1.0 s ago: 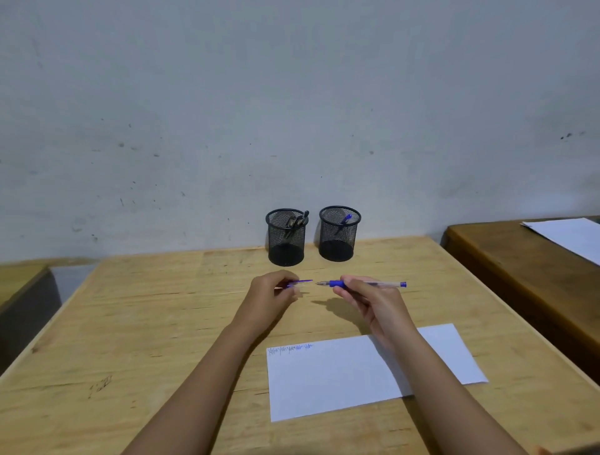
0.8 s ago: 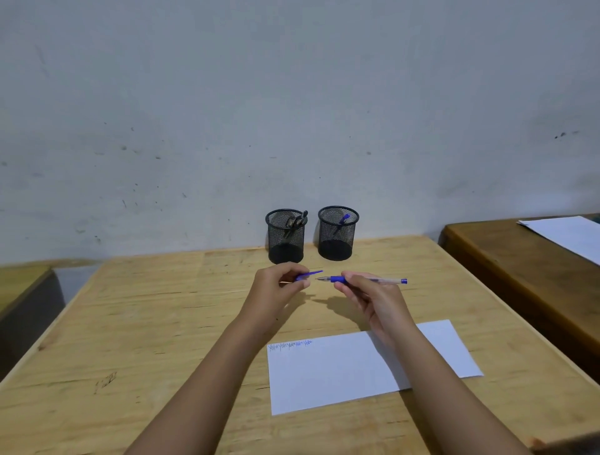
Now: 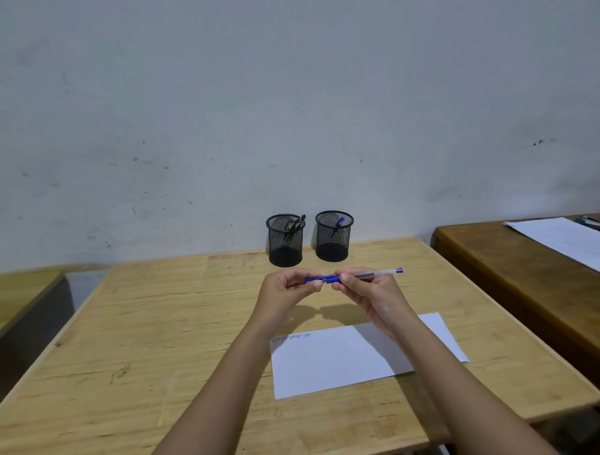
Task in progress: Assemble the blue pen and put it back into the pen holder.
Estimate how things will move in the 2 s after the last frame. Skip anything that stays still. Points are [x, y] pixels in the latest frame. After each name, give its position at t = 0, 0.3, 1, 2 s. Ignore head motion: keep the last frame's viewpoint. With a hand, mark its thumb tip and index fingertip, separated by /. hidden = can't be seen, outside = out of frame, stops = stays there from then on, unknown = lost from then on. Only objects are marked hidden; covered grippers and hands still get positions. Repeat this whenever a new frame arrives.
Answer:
blue pen with clear barrel: [358, 275] [357, 270] [393, 218] [343, 223]
blue pen cap: [313, 280] [316, 265] [422, 201] [353, 215]
left hand: [322, 285]/[322, 276] [320, 269]/[322, 260] [341, 225]/[334, 229] [341, 230]/[315, 211]
right hand: [341, 278]/[336, 272] [366, 271]/[364, 265] [370, 228]/[379, 221] [347, 219]/[347, 223]

